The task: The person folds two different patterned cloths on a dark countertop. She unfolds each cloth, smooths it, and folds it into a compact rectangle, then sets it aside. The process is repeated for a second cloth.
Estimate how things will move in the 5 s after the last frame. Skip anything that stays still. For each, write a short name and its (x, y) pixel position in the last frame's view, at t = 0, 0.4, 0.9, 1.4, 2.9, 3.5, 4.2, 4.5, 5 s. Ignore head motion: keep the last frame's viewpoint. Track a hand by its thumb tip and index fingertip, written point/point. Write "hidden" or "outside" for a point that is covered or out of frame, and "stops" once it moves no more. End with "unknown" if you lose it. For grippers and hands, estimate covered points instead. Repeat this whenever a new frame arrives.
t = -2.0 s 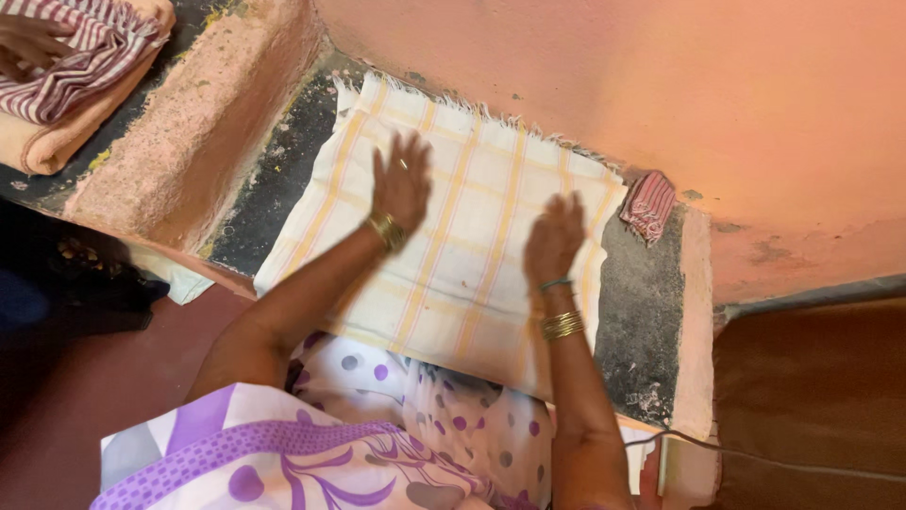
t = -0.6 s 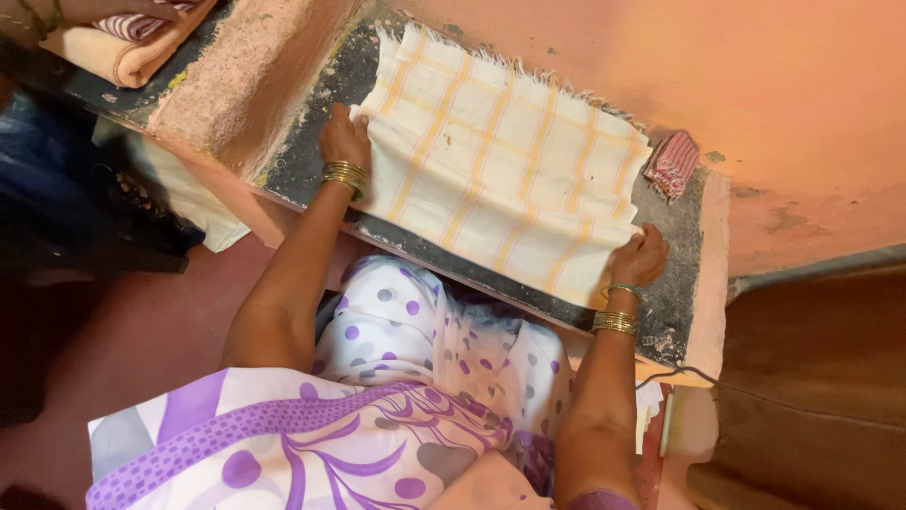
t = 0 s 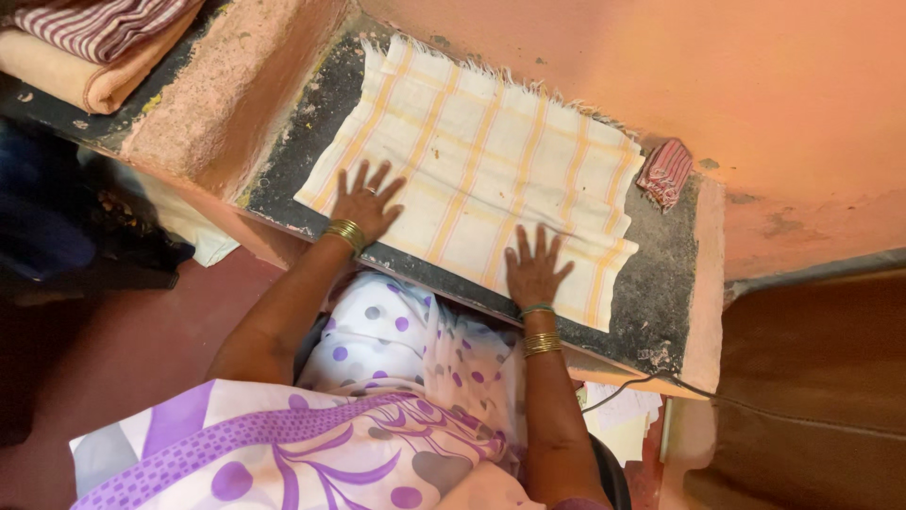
white and yellow checked cloth: (478, 184) (472, 183) (475, 186) (477, 177) (454, 230) (458, 229) (459, 230) (450, 228) (467, 210)
left hand: (402, 208)/(403, 178) (337, 224)/(337, 189) (316, 202)/(330, 192) (297, 164)/(301, 160) (437, 170)/(438, 138) (360, 132)/(367, 112) (404, 122)/(410, 93) (463, 188)/(464, 162) (348, 154)/(344, 128)
right hand: (507, 249)/(521, 225) (587, 297)/(606, 278) (590, 324)/(591, 306) (659, 318)/(662, 311) (517, 199)/(531, 179) (585, 208)/(589, 193) (579, 200)/(592, 183) (498, 203)/(510, 179) (601, 235)/(621, 220)

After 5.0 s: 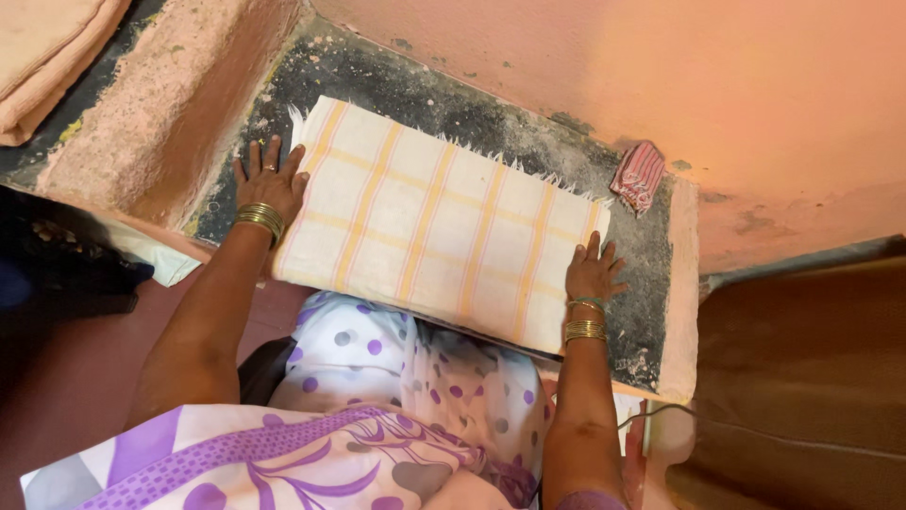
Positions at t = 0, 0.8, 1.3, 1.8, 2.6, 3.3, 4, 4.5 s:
white and yellow checked cloth: (436, 229) (435, 238) (435, 245) (430, 260) (443, 258) stops
left hand: (306, 177)/(301, 149) (299, 296)/(315, 250) (256, 262)/(288, 247) (237, 266)/(261, 250) (297, 180)/(292, 153) (431, 268)/(437, 238) (302, 237)/(306, 205) (285, 264)/(300, 233)
right hand: (576, 248)/(596, 232) (561, 342)/(582, 319) (567, 367)/(568, 342) (607, 362)/(605, 354) (595, 277)/(608, 267) (441, 264)/(453, 235) (580, 306)/(597, 284) (574, 358)/(576, 328)

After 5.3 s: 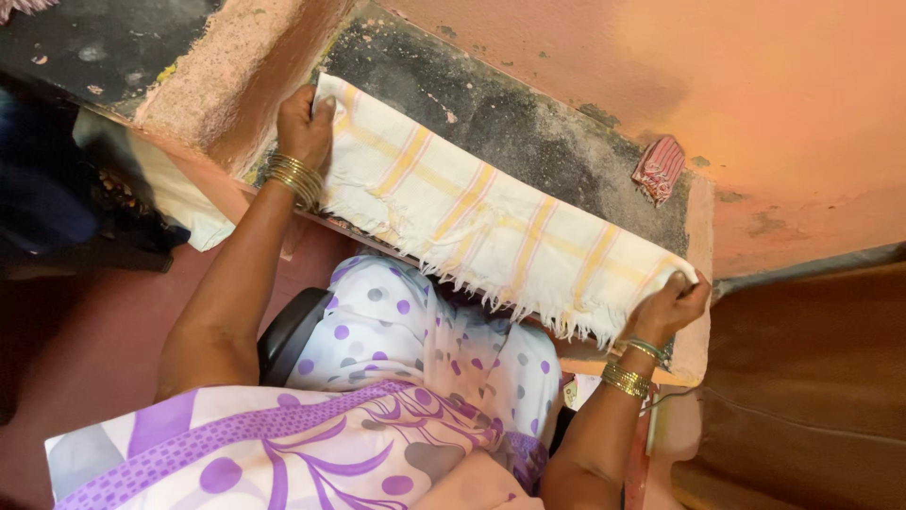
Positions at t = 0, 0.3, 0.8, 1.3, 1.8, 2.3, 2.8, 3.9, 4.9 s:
white and yellow checked cloth: (488, 227) (467, 227) (456, 230) (469, 228) (469, 225) (421, 184) (394, 186) (426, 211) (444, 211)
left hand: (330, 104)/(330, 105) (407, 153)/(406, 120) (403, 192)/(406, 166) (373, 184)/(365, 155) (486, 273)/(483, 234) (484, 294)/(478, 257) (455, 306)/(451, 276) (465, 304)/(482, 286) (434, 225)/(432, 208)
right hand: (673, 274)/(679, 267) (577, 229)/(589, 215) (517, 241)/(536, 220) (591, 295)/(624, 298) (617, 270)/(620, 263) (481, 167)/(492, 156) (302, 185)/(318, 146) (501, 230)/(501, 233) (472, 207)/(488, 182)

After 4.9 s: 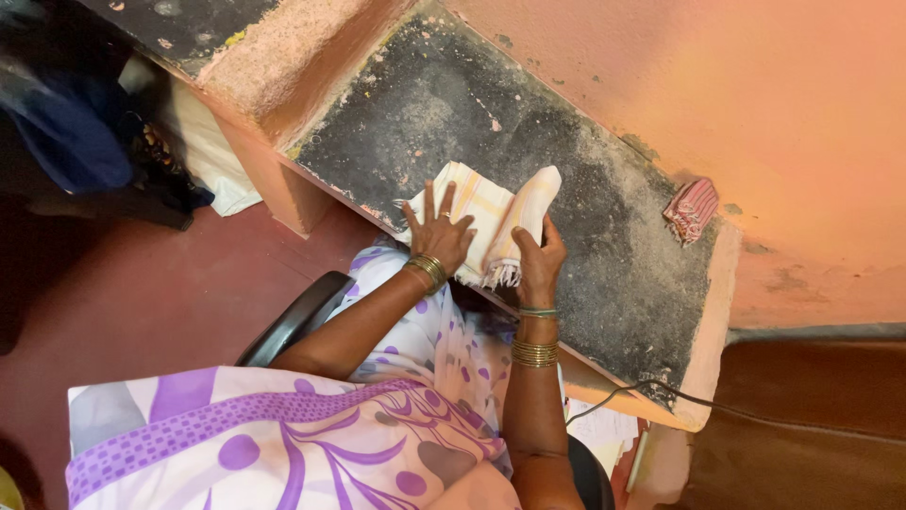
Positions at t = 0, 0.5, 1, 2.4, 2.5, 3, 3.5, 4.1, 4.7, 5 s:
white and yellow checked cloth: (484, 227) (468, 205) (464, 214) (710, 311) (718, 306) (739, 275) (742, 269) stops
pink plaid cloth: (691, 210) (691, 210) (691, 210) (691, 210) (691, 210) (691, 210) (691, 210) (695, 212) (610, 220) (545, 231)
left hand: (470, 238)/(471, 221) (435, 191)/(420, 180) (432, 201)/(420, 180) (515, 275)/(522, 265) (517, 277)/(523, 266) (524, 279)/(527, 266) (525, 280)/(528, 266) (522, 280)/(527, 267) (529, 271)/(531, 255) (522, 234)/(511, 211)
right hand: (516, 229)/(534, 206) (443, 215)/(446, 197) (440, 209)/(454, 177) (656, 315)/(695, 287) (666, 309)/(704, 282) (686, 285)/(715, 254) (687, 284)/(718, 249) (654, 220)/(673, 207) (594, 235)/(601, 219) (560, 265)/(573, 239)

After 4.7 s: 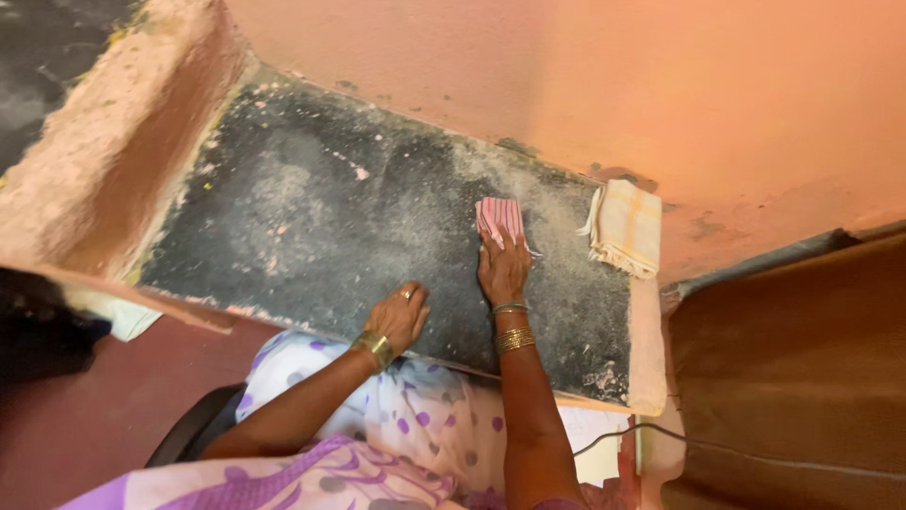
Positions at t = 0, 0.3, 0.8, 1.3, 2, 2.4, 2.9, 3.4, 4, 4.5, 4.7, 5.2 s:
pink plaid cloth: (501, 227) (436, 259) (427, 282) (420, 279) (405, 287) (419, 281) (427, 280) (407, 286) stops
left hand: (425, 308)/(423, 291) (407, 273)/(393, 252) (389, 284)/(388, 273) (386, 295)/(384, 276) (405, 307)/(412, 298) (397, 281)/(378, 264) (271, 203)/(261, 173) (208, 215)/(171, 182) (337, 278)/(335, 244) (346, 294)/(340, 277) (385, 322)/(388, 303) (387, 304)/(385, 299)
right hand: (485, 249)/(485, 231) (451, 294)/(457, 263) (474, 312)/(475, 298) (449, 288)/(463, 279) (432, 258)/(432, 277) (438, 286)/(436, 280) (587, 295)/(588, 280) (625, 314)/(639, 305) (487, 313)/(502, 286) (479, 334)/(480, 317) (442, 339)/(442, 322) (437, 327)/(443, 319)

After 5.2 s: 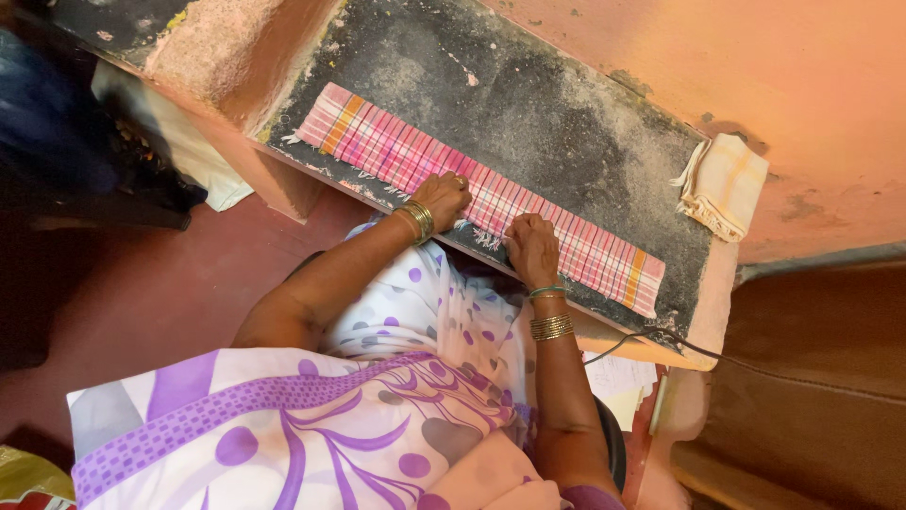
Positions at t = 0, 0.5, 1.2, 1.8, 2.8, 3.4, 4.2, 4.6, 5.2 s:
pink plaid cloth: (478, 198) (480, 212) (510, 199) (507, 188) (477, 194) (477, 188) (475, 199) (480, 202) (497, 205)
left hand: (460, 211)/(459, 207) (488, 177)/(488, 169) (357, 68)/(361, 71) outside (423, 246)/(438, 216) (444, 207)/(438, 207) (458, 184)/(452, 178) (488, 178)/(479, 172) (338, 86)/(339, 90)
right hand: (507, 240)/(515, 233) (524, 223)/(539, 204) (720, 260)/(721, 258) (809, 286)/(805, 287) (481, 276)/(495, 245) (502, 240)/(503, 239) (538, 244)/(548, 228) (509, 226)/(536, 199) (691, 278)/(703, 269)

